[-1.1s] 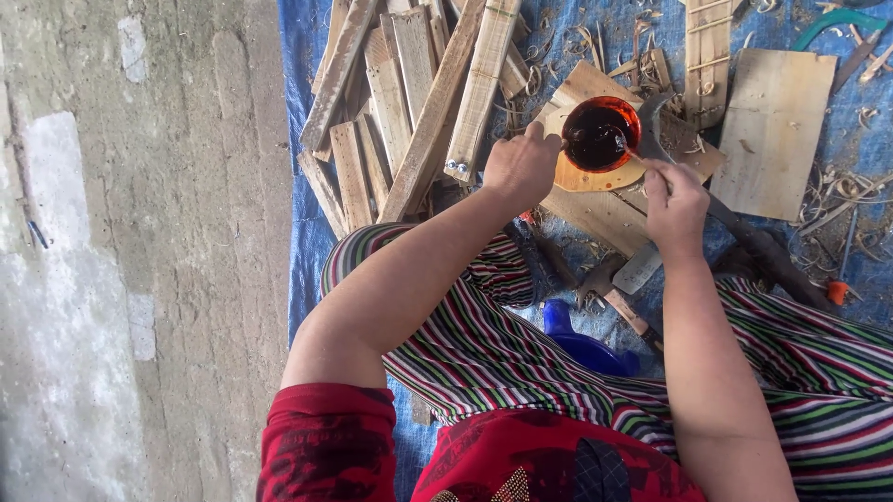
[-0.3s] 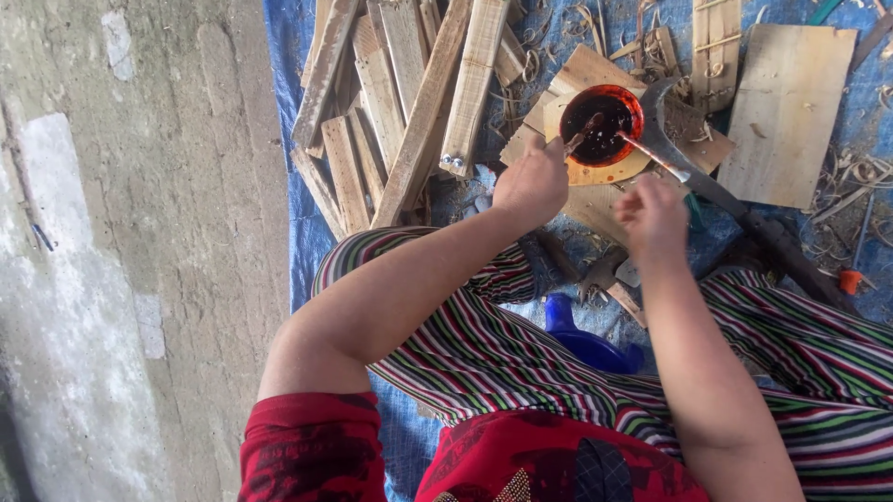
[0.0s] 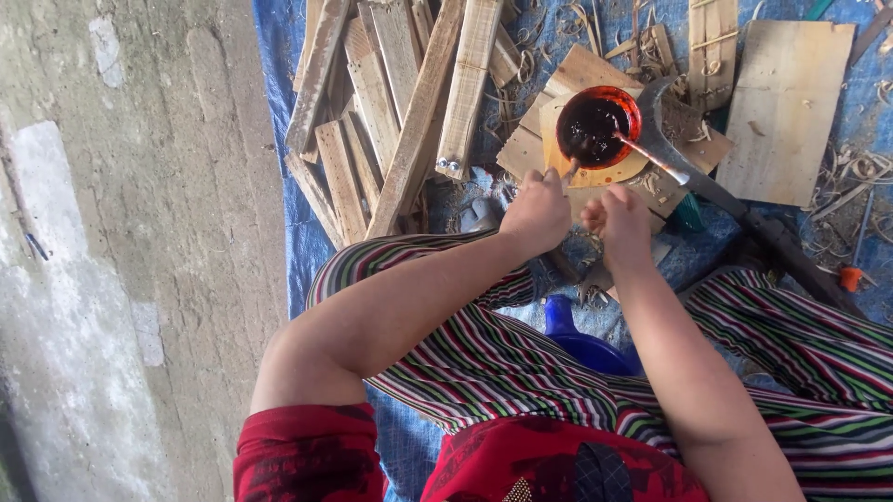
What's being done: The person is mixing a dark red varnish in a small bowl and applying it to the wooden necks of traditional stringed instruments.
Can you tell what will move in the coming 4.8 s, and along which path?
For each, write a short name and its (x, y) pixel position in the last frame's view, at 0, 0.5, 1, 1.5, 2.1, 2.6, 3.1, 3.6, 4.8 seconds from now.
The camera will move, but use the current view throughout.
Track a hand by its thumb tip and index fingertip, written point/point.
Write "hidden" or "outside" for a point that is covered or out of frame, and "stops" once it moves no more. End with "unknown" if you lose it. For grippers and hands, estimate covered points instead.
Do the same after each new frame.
small orange bowl of varnish: (599, 127) (597, 125) (603, 126) (779, 93) (800, 120) (806, 122) (793, 118) stops
thick white-handled brush: (571, 170) (588, 161) (596, 163) (766, 142) (787, 160) (777, 170) stops
thin silver-handled brush: (650, 156) (651, 154) (656, 158) (850, 132) (852, 161) (841, 153) stops
dark curved sickle knife: (728, 204) (728, 204) (728, 204) (728, 204) (728, 204) (728, 204) (728, 204) (728, 204) outside
round-bodied wooden stringed instrument: (473, 61) (473, 61) (473, 61) (473, 61) (473, 61) (473, 61) (473, 61) outside (390, 93)
left hand: (561, 198)/(550, 181) (583, 221)/(574, 213) (603, 230)/(598, 188) (572, 364)/(608, 300) (570, 331)/(584, 277) (444, 242)/(414, 260) (454, 297)/(434, 263) (511, 106)/(460, 53) (480, 237)/(453, 206)
right hand: (605, 195)/(607, 188) (609, 151)/(612, 151) (611, 154)/(617, 148) (777, 132)/(768, 127) (800, 156)/(791, 156) (832, 148)/(819, 172) (761, 113)/(785, 150) (855, 249)/(865, 214) outside

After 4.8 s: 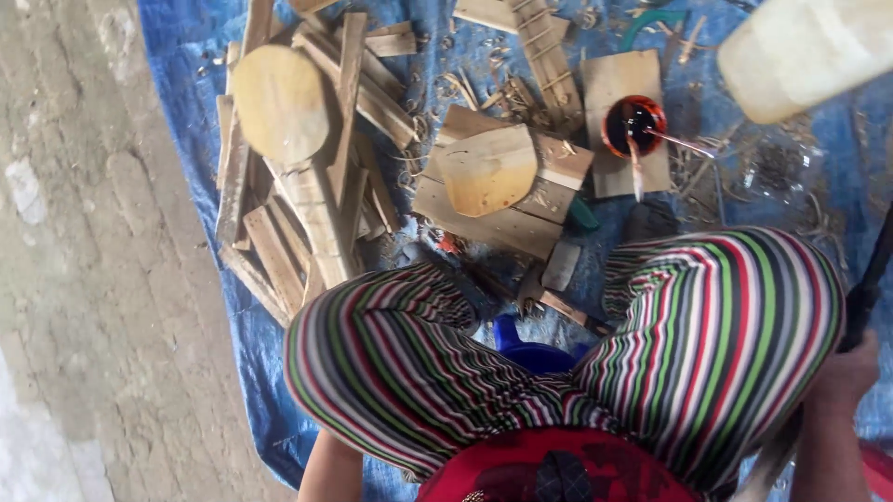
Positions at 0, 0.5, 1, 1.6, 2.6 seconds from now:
thin silver-handled brush: (679, 142) (679, 142) (679, 142) (679, 142) (654, 152)
round-bodied wooden stringed instrument: (301, 174) (276, 214) (289, 236) (339, 232) (480, 199)
yellowish rounded wooden panel: (488, 170) (488, 170) (488, 170) (464, 148) (431, 95)
left hand: (413, 282)/(383, 260) (392, 348)/(361, 326) (357, 378)/(326, 359) (352, 327)/(327, 309) (402, 283)/(387, 252)

